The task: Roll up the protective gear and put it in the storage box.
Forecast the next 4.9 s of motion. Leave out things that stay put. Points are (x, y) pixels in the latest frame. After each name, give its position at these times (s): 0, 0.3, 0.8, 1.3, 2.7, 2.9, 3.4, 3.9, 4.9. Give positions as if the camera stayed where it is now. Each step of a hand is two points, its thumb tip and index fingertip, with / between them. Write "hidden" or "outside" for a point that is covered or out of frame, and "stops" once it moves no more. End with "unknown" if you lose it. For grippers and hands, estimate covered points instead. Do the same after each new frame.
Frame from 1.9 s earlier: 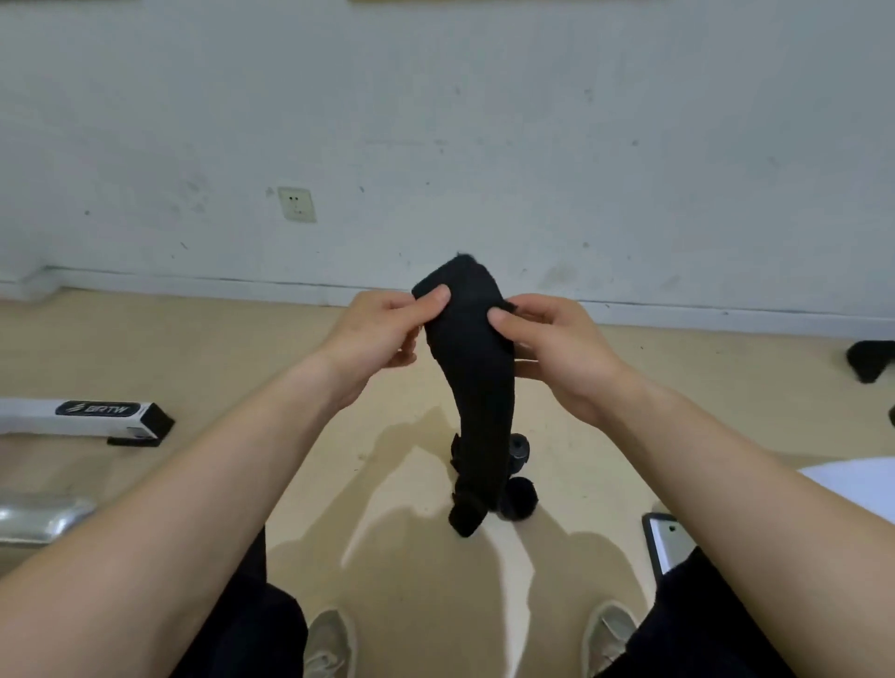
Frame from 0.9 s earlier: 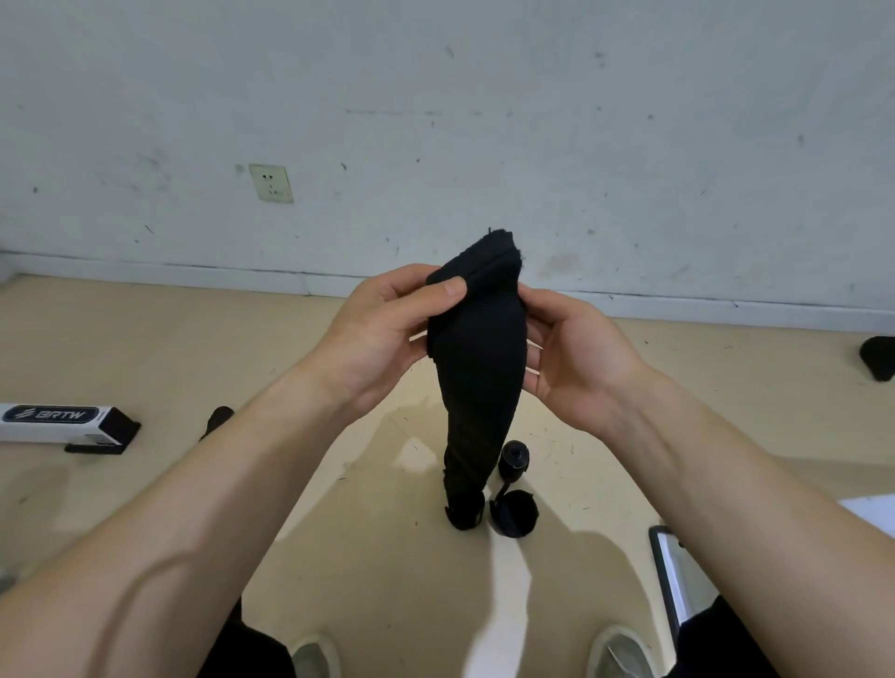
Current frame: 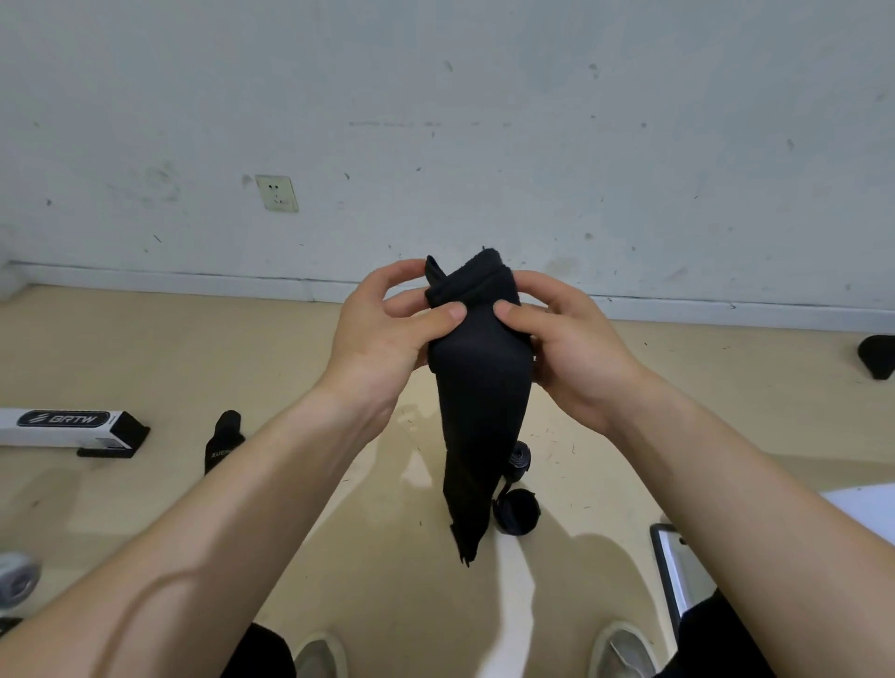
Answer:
black wrist wrap: (482, 384) (497, 379) (478, 402) (483, 402) (495, 413) (478, 418) (477, 406) (456, 423) (457, 418)
left hand: (455, 310)/(430, 269) (460, 322)/(466, 298) (446, 331)/(471, 316) (473, 314)/(475, 319) (478, 317)/(477, 317) (480, 333)/(476, 316) (468, 293)/(476, 320) (460, 328)/(471, 313) (468, 333)/(467, 313)
right hand: (498, 308)/(477, 288) (505, 307)/(490, 295) (508, 309)/(485, 324) (485, 329)/(497, 316) (480, 332)/(489, 319) (489, 312)/(479, 315) (484, 328)/(489, 310) (483, 320)/(482, 314) (484, 336)/(475, 309)

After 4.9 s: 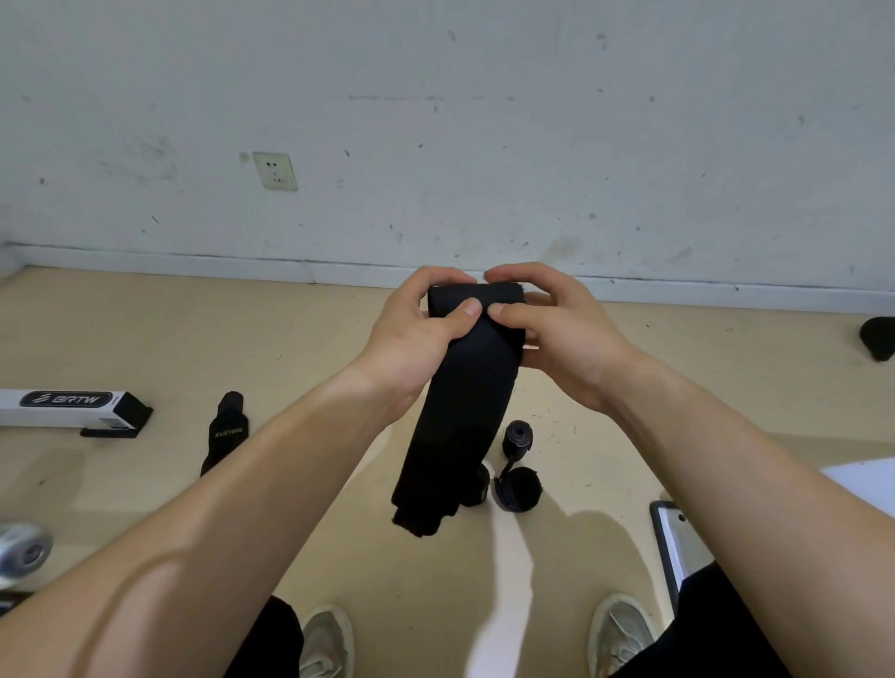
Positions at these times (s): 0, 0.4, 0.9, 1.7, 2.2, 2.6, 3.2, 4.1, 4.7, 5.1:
black wrist wrap: (464, 391) (480, 374) (473, 395) (470, 396) (478, 395) (467, 395) (469, 386) (471, 380) (467, 375) (477, 392)
left hand: (476, 307)/(475, 286) (464, 302)/(446, 287) (483, 301)/(478, 303) (470, 295)/(478, 314) (483, 301)/(469, 301) (468, 291)/(465, 301) (470, 291)/(479, 313) (475, 299)/(467, 304) (473, 290)/(467, 301) (483, 275)/(482, 306)
right hand: (492, 309)/(483, 282) (490, 284)/(479, 286) (481, 300)/(477, 294) (477, 301)/(471, 303) (485, 286)/(476, 305) (476, 293)/(473, 302) (480, 293)/(477, 296) (481, 277)/(473, 304) (482, 279)/(476, 296) (487, 283)/(481, 295)

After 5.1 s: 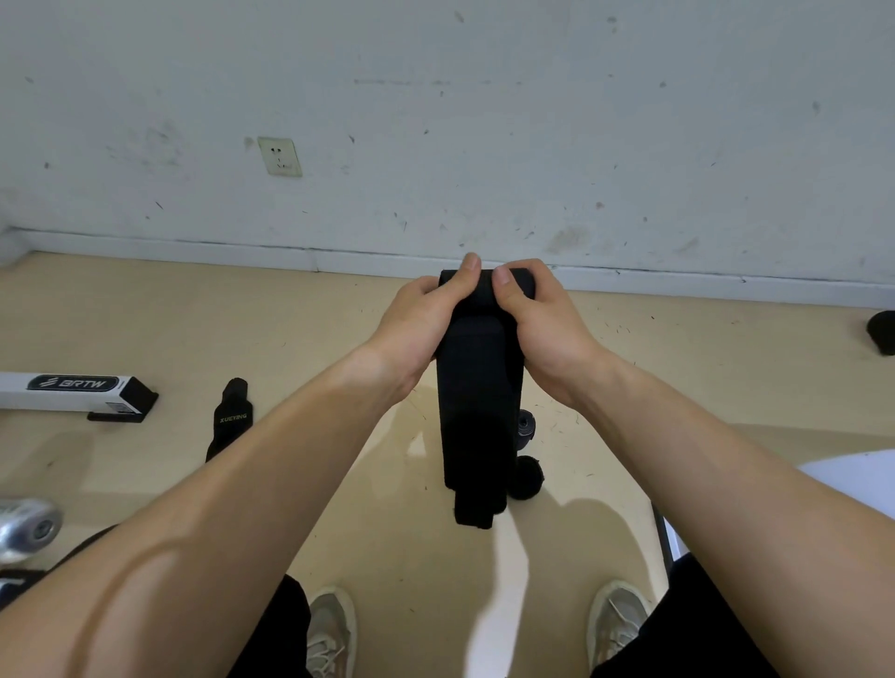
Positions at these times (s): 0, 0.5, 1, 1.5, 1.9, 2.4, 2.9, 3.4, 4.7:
black wrist wrap: (481, 377) (478, 362) (487, 357) (476, 375) (487, 376) (475, 367) (481, 366) (483, 370) (481, 354)
left hand: (489, 259)/(488, 291) (487, 279)/(477, 285) (482, 266)/(502, 292) (485, 275)/(477, 286) (493, 274)/(476, 279) (481, 269)/(493, 301) (485, 270)/(478, 288) (483, 278)/(477, 286) (480, 257)/(497, 293)
right hand: (493, 268)/(487, 280) (494, 251)/(478, 283) (503, 262)/(497, 275) (501, 252)/(469, 285) (496, 277)/(468, 311) (495, 274)/(480, 292) (492, 265)/(482, 284) (487, 262)/(479, 281) (490, 267)/(487, 273)

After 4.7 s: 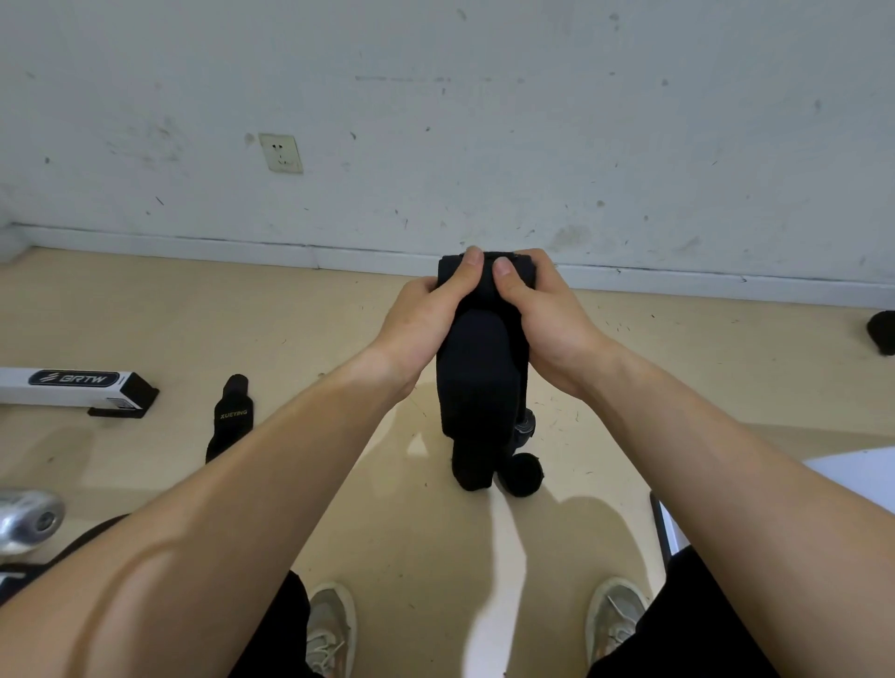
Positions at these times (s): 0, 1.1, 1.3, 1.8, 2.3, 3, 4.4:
black wrist wrap: (482, 350) (478, 340) (482, 342) (475, 342) (492, 348) (485, 336) (481, 330)
left hand: (482, 252)/(498, 288) (485, 265)/(476, 275) (484, 286)/(475, 273) (471, 260)/(493, 286) (483, 266)/(510, 282) (500, 273)/(479, 278) (487, 276)/(501, 287)
right hand: (492, 263)/(489, 268) (496, 253)/(485, 261) (499, 253)/(486, 268) (488, 266)/(482, 264) (495, 255)/(474, 279) (492, 255)/(480, 272) (496, 246)/(464, 282)

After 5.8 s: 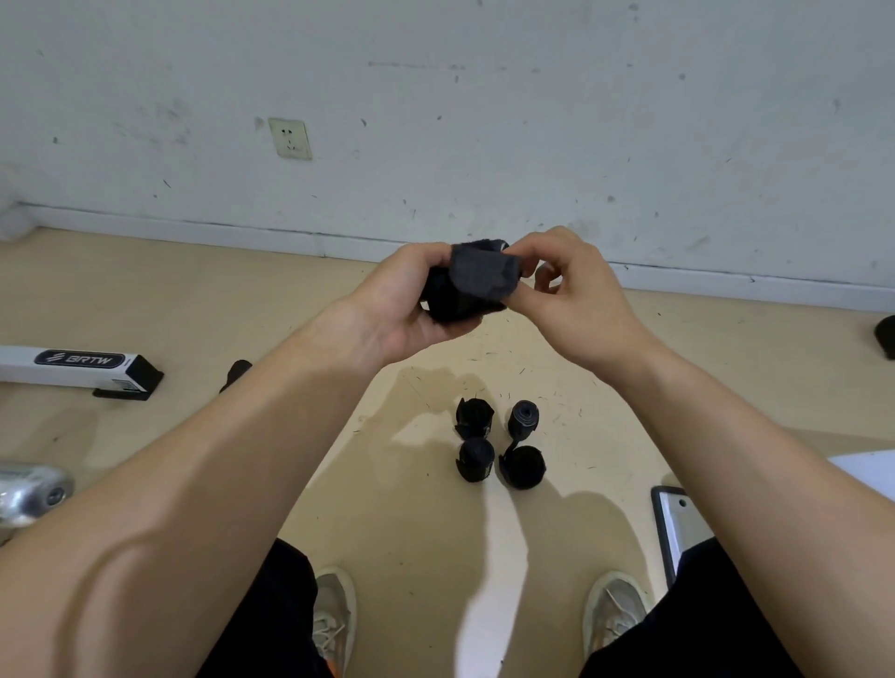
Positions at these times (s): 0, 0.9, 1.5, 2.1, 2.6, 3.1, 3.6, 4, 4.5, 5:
black wrist wrap: (468, 281) (504, 280) (517, 298) (524, 313) (494, 290) (483, 292) (470, 292) (498, 309) (498, 315) (486, 339)
left hand: (461, 270)/(478, 265) (513, 278)/(495, 266) (523, 317)/(516, 274) (525, 327)/(532, 274) (501, 288)/(496, 260) (477, 255)/(494, 273) (461, 256)/(473, 277) (490, 285)/(496, 281) (509, 252)/(493, 286) (486, 295)/(476, 321)
right hand: (487, 278)/(493, 275) (523, 270)/(519, 251) (521, 265)/(525, 267) (527, 281)/(517, 275) (546, 233)/(526, 244) (506, 278)/(518, 277) (507, 295)/(501, 269) (508, 279)/(506, 277) (505, 272)/(515, 261) (502, 293)/(478, 317)

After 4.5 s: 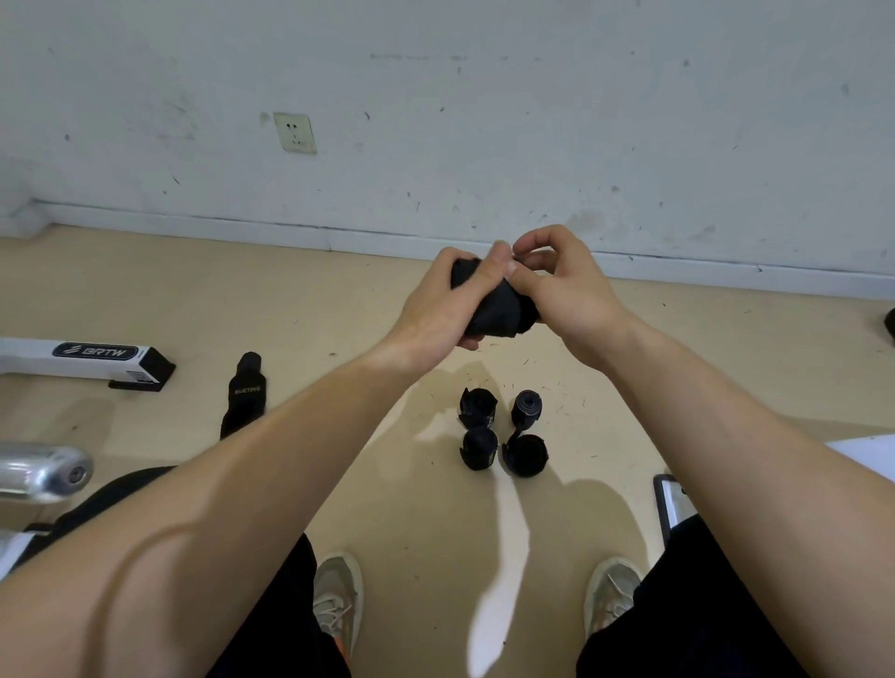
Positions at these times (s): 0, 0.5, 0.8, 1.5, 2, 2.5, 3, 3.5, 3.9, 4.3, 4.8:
black wrist wrap: (496, 302) (483, 326) (478, 356) (433, 413) (434, 408) (446, 408) stops
black wrist wrap with yellow logo: (245, 401) (245, 401) (245, 401) (245, 401) (245, 401) (245, 401) (240, 436) (239, 443) (253, 409) (269, 417) (372, 393)
left hand: (505, 239)/(490, 273) (484, 282)/(475, 308) (476, 317)/(472, 350) (432, 402)/(419, 401) (443, 415)/(428, 392) (418, 429)/(402, 407) (266, 501)/(233, 497) (281, 526)/(250, 534) (318, 466)/(310, 463) (335, 405)/(338, 393) (370, 302)/(383, 295)
right hand: (502, 259)/(513, 248) (500, 280)/(477, 304) (499, 329)/(485, 358) (453, 390)/(443, 409) (431, 432)/(428, 414) (424, 448)/(433, 434) (327, 486)/(322, 484) (316, 508)/(308, 511) (346, 461)/(348, 451) (370, 416)/(364, 415) (430, 305)/(412, 282)

